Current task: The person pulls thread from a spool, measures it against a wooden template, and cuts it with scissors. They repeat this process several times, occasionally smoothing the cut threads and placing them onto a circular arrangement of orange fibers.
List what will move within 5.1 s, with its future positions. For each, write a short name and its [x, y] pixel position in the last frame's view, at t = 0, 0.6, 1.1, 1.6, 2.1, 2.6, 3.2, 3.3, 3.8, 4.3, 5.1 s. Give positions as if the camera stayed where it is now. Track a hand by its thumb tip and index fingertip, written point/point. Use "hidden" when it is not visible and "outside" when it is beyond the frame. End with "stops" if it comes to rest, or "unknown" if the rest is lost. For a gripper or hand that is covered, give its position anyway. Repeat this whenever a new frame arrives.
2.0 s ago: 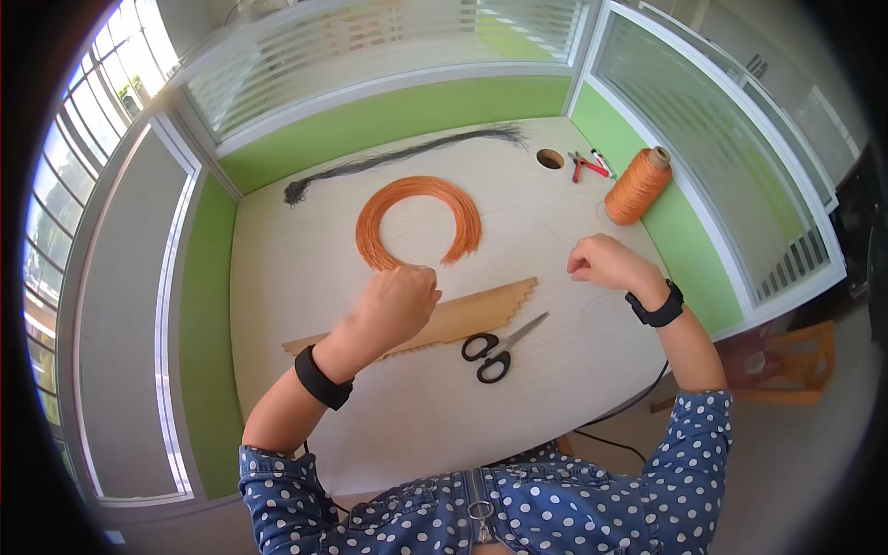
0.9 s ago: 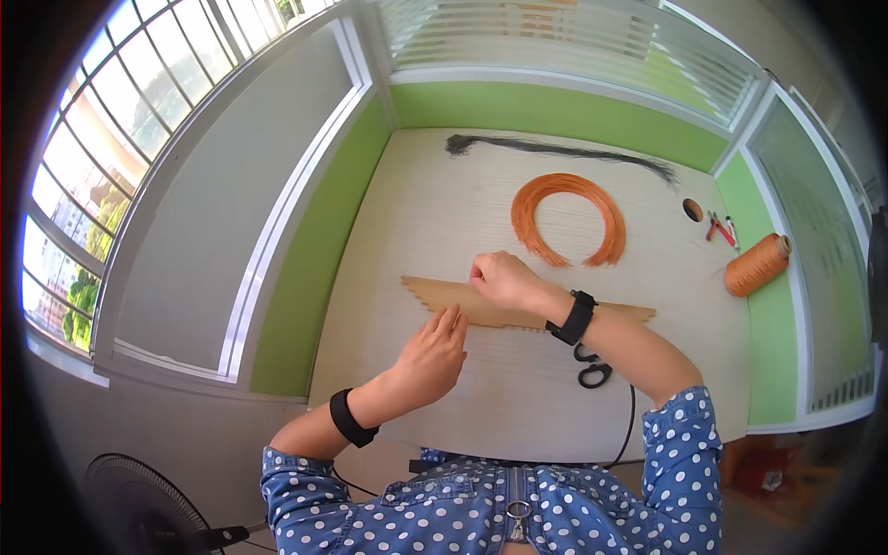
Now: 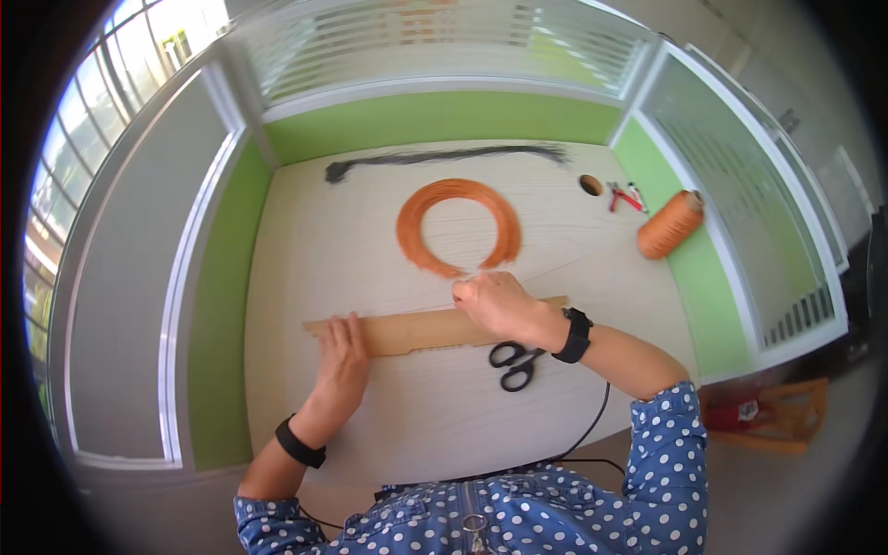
orange thread spool: [670, 225] [667, 229] [678, 251] [682, 301] [714, 305] [690, 235] [683, 280] [682, 289] [669, 241] [659, 239] [659, 239]
orange thread strand: [455, 296] [530, 282] [530, 282] [575, 263] [479, 251] [522, 259] [590, 272] [557, 255] [472, 303] [572, 331] [393, 309]
left hand: [354, 358]/[350, 320] [400, 323]/[398, 283] [616, 336]/[591, 280] [571, 258]/[550, 269] [471, 249]/[459, 252] [570, 301]/[569, 245] [587, 252]/[568, 273] [552, 242]/[535, 257] [468, 291]/[446, 304] [566, 346]/[551, 347] [351, 324]/[346, 323]
right hand: [463, 300]/[469, 301] [685, 203]/[698, 205] [732, 237]/[736, 243] [741, 282]/[741, 275] [755, 271]/[756, 265] [764, 236]/[755, 237] [738, 254]/[734, 257] [749, 256]/[740, 259] [693, 217]/[699, 215] [628, 255]/[633, 232] [602, 295]/[599, 288]

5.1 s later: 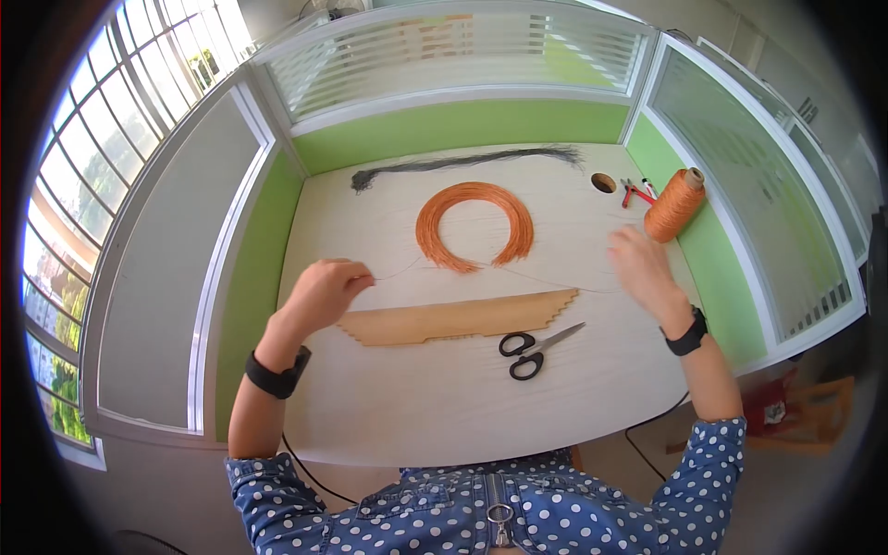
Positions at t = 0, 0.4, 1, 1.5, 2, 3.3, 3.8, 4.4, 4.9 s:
orange thread strand: [409, 269] [434, 279] [493, 297] [401, 309] [397, 311] [424, 301] [453, 297] [488, 289] [490, 289]
left hand: [369, 280]/[367, 281] [382, 294]/[384, 294] [363, 313]/[368, 309] [370, 321]/[374, 319] [366, 340]/[372, 311] [378, 339]/[379, 301] stops
right hand: [617, 254]/[614, 248] [493, 270]/[496, 271] [675, 289]/[676, 281] [437, 309]/[432, 307] [436, 309]/[427, 306] [472, 301]/[467, 300] [545, 288]/[544, 287] [602, 275]/[602, 274] [603, 274]/[603, 272]

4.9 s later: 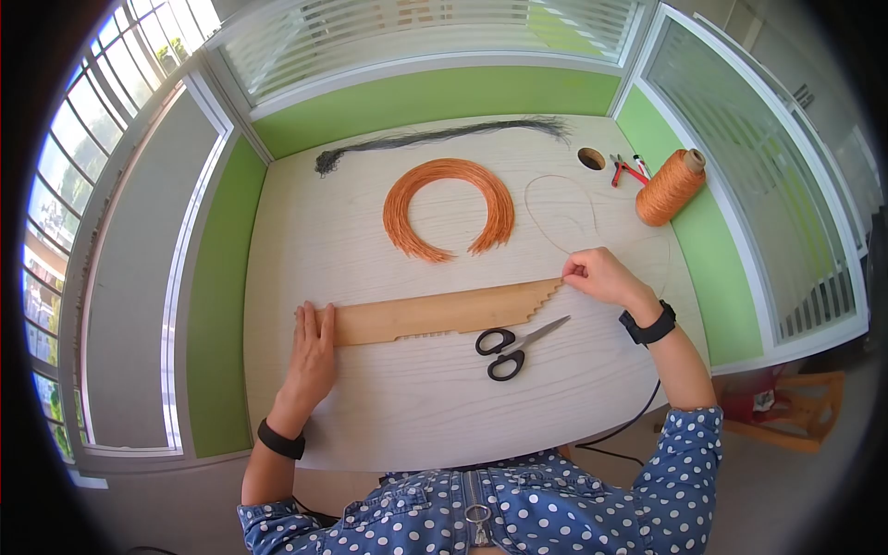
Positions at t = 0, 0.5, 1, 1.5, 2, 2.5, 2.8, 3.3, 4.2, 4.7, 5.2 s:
black-handled scissors: [518, 345] [518, 345] [518, 345] [518, 342] [494, 337] [517, 336] [532, 322] [532, 317] [515, 312] [492, 357] [492, 357]
orange thread strand: [441, 294] [441, 293] [442, 293] [422, 258] [434, 260] [438, 258] [435, 259] [433, 261] [420, 262] stops
orange thread strand: hidden hidden hidden hidden hidden hidden hidden hidden [565, 228] [541, 191] [540, 178]
left hand: [317, 353]/[326, 308] [316, 352]/[326, 307] [315, 351]/[325, 307] [508, 372]/[513, 353] [483, 367]/[482, 330] [519, 372]/[515, 339] [535, 360]/[530, 328] [530, 354]/[527, 324] [515, 345]/[512, 320] [434, 347]/[436, 337] [348, 295]/[344, 296]

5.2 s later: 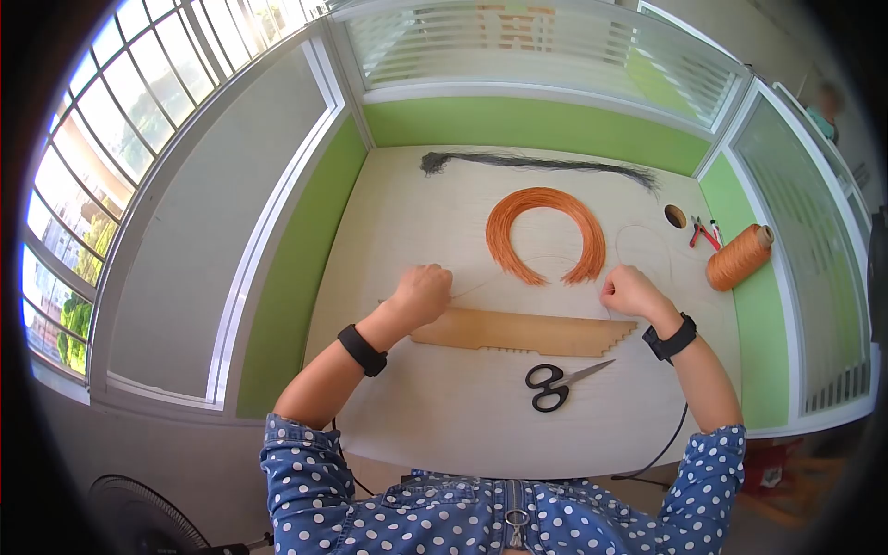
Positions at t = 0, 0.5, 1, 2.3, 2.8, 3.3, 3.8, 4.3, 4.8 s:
orange thread spool: [738, 257] [738, 257] [738, 257] [738, 257] [738, 257] [738, 257] [738, 259] [744, 289] [761, 310]
orange thread strand: [513, 277] [534, 261] [542, 163] [549, 192] hidden hidden hidden hidden hidden
orange thread strand: [640, 230] [640, 230] [640, 230] [640, 230] [611, 262] [608, 296] [540, 303] [669, 320] [705, 351]
left hand: [443, 296]/[438, 296] [439, 275]/[433, 274] [459, 162]/[458, 167] [483, 224]/[480, 236] [554, 250]/[551, 238] [576, 263]/[566, 265] [432, 257]/[423, 259] [642, 320]/[633, 267] [711, 350]/[699, 333]
right hand: [608, 298]/[609, 297] [630, 275]/[632, 273] [620, 178]/[620, 178] [610, 245]/[609, 245] [610, 269]/[610, 268] [625, 320]/[627, 317] [761, 238]/[769, 244] [780, 264]/[789, 268] [814, 304]/[819, 305]

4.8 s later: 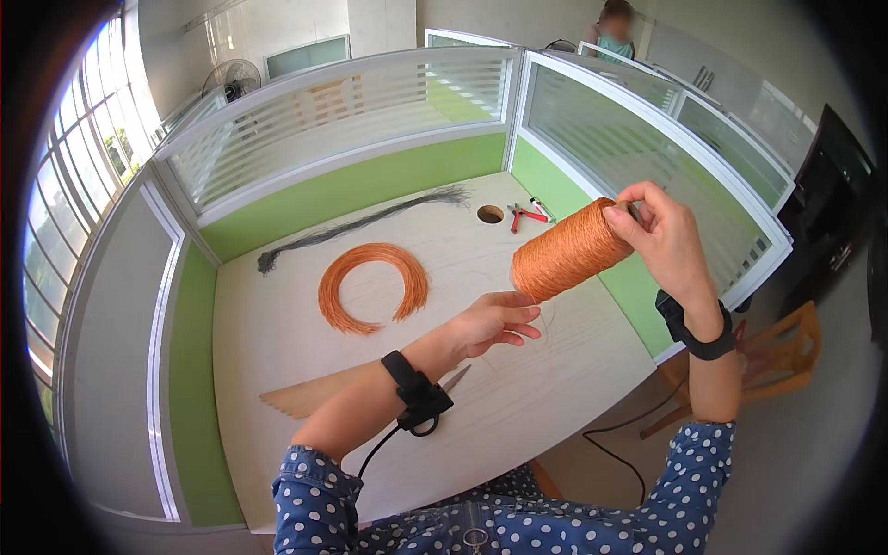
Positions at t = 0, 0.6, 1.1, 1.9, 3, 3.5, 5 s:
orange thread spool: [572, 251] [582, 229] [560, 246] [569, 220] [558, 220] stops
orange thread strand: [541, 316] [460, 316] [422, 306] [430, 281] [436, 308] [359, 340] [381, 357]
left hand: [540, 312]/[534, 303] [416, 273]/[415, 292] [376, 286]/[367, 247] [400, 284]/[386, 298] [367, 326]/[367, 329] [206, 372]/[206, 375] [279, 397]/[281, 394]
right hand: [612, 211]/[625, 208] [648, 188]/[648, 190] [614, 184]/[615, 191] [634, 175]/[631, 184] [511, 289]/[518, 290] [565, 278]/[566, 280] [529, 302]/[532, 303]

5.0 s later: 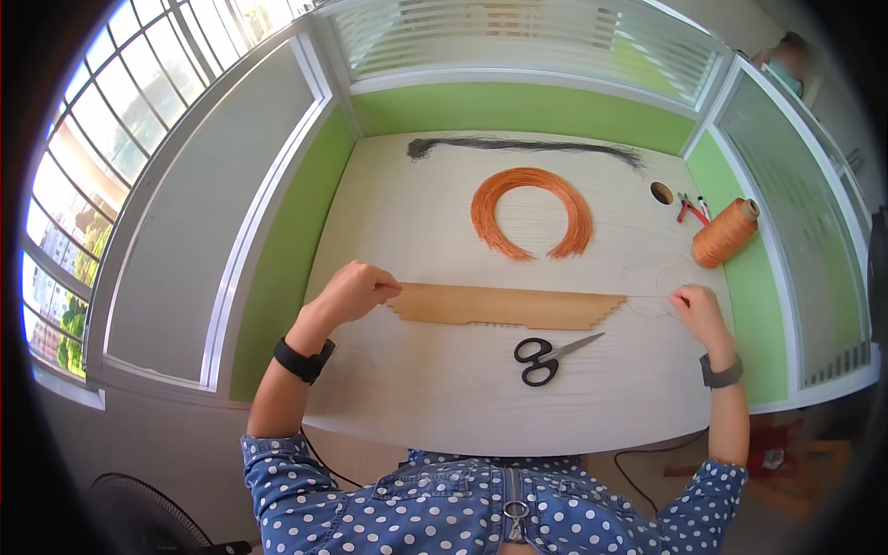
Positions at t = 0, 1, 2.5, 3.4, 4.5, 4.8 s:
orange thread strand: [527, 290] [510, 289] [454, 298] [456, 301] [447, 297] [447, 297]
left hand: [395, 291]/[397, 288] [373, 285]/[375, 285] [403, 302]/[405, 302] [416, 330]/[415, 291] [404, 322]/[397, 286] [402, 321]/[393, 286]
right hand: [676, 298]/[678, 300] [629, 300]/[631, 302] [516, 315]/[498, 304] [514, 313]/[493, 302] stops

